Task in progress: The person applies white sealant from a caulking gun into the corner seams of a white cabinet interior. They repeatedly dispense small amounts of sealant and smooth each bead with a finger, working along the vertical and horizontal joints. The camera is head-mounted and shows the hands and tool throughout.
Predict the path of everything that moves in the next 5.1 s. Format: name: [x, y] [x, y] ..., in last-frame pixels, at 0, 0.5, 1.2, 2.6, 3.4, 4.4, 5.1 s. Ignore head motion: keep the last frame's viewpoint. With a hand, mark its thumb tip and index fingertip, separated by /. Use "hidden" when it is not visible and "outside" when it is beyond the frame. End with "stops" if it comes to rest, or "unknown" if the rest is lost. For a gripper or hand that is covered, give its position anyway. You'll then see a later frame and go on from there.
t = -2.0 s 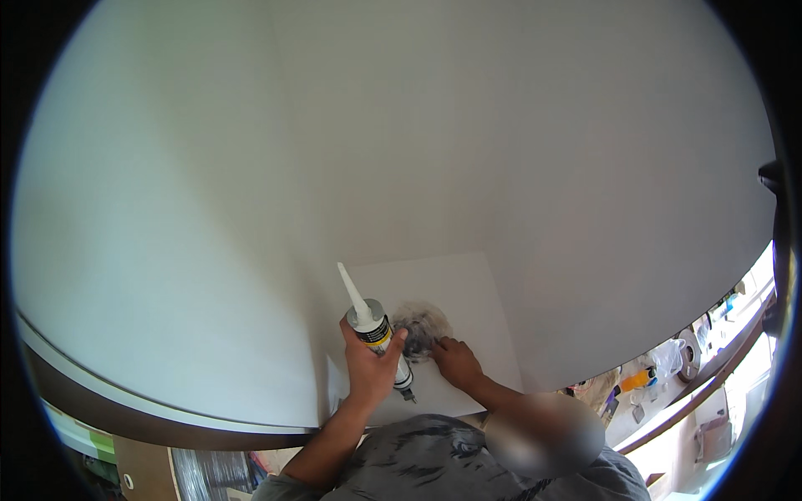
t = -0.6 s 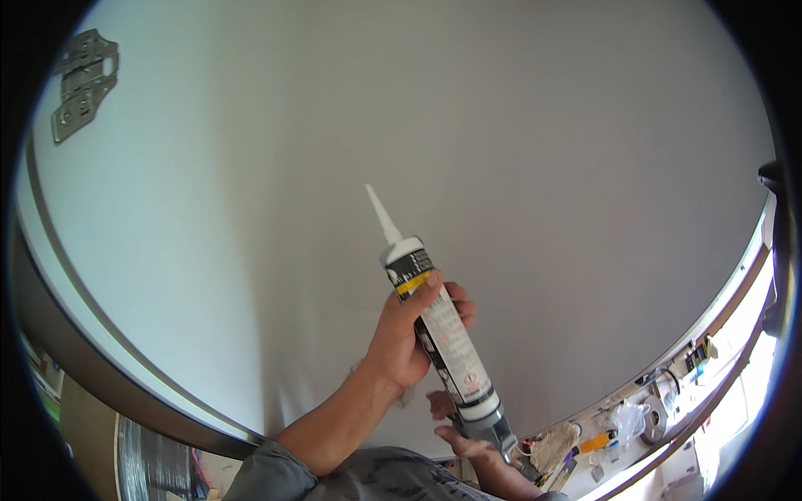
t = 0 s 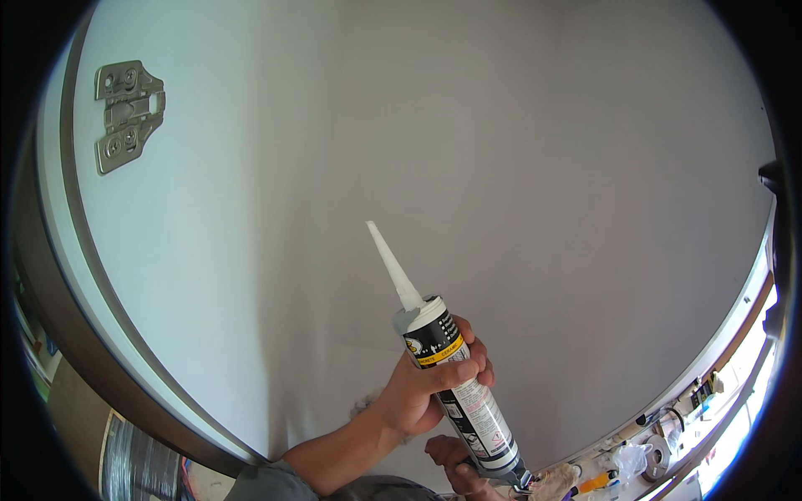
caulking gun with sealant tube: [461, 386] [459, 384] [437, 362] [402, 434] [384, 434] stops
left hand: [469, 369]/[467, 338] [468, 362]/[460, 332] [449, 329]/[430, 317] [428, 425]/[413, 407] [404, 426]/[389, 412] [397, 427]/[382, 408] [396, 425]/[381, 409]
right hand: [463, 469]/[449, 469] [464, 467]/[454, 470] [438, 441]/[421, 437] [436, 379]/[441, 353] [499, 280]/[509, 277] [498, 259]/[509, 275] [512, 229]/[521, 243]

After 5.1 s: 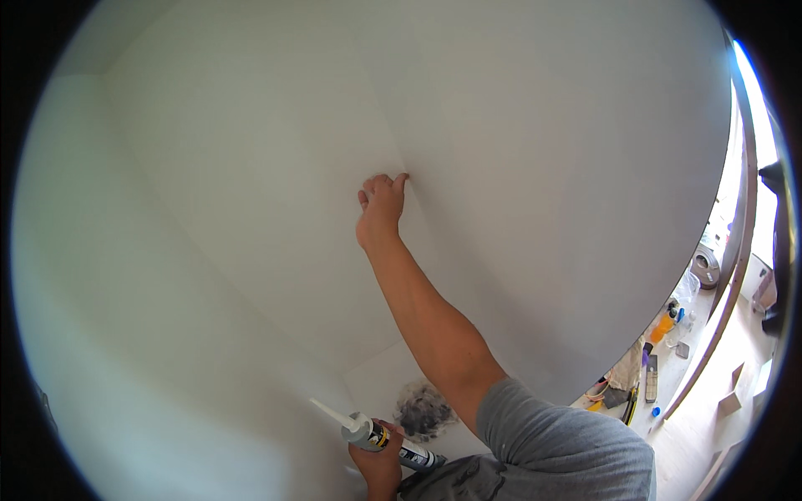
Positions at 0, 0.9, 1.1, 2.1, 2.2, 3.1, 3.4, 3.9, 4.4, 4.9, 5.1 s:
caulking gun with sealant tube: [391, 446] [391, 446] [391, 444] [397, 443] [395, 437] [407, 454] [370, 434] [381, 385] [373, 381] [379, 381] [383, 378]
left hand: [400, 429]/[377, 424] [396, 432]/[373, 425] [396, 431]/[373, 425] [411, 425]/[393, 418] [413, 424]/[396, 413] [428, 441]/[400, 425] [387, 420]/[359, 399] [332, 356]/[330, 341] [331, 363]/[323, 345] [342, 360]/[333, 349] [356, 359]/[339, 352]
right hand: [373, 179]/[402, 180] [377, 159]/[397, 170] [367, 140]/[401, 170] [436, 418]/[435, 412] [436, 414]/[435, 407] [444, 410]/[435, 393] [458, 408]/[453, 398] [453, 458]/[426, 428] [461, 446]/[464, 452] [467, 443]/[469, 452] [452, 434]/[440, 443]

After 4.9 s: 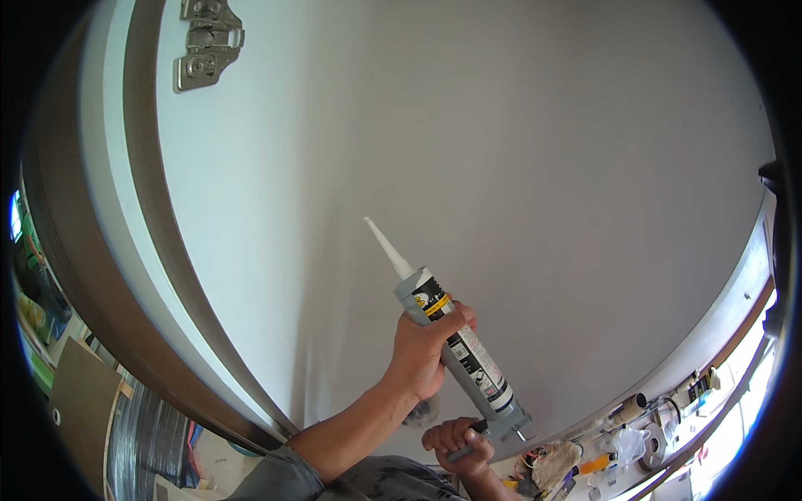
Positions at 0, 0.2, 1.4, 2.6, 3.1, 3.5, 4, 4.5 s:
caulking gun with sealant tube: [457, 347] [449, 348] [390, 404] [367, 399] stops
left hand: [467, 313]/[453, 301] [463, 319]/[445, 307] [418, 396]/[404, 377] [383, 392]/[370, 374] stops
right hand: [473, 434]/[461, 444] [453, 424]/[433, 428] [417, 343]/[422, 329] [489, 274]/[501, 270] [492, 257]/[499, 269] [493, 247]/[499, 265] [499, 229]/[506, 251] [504, 202]/[514, 231]

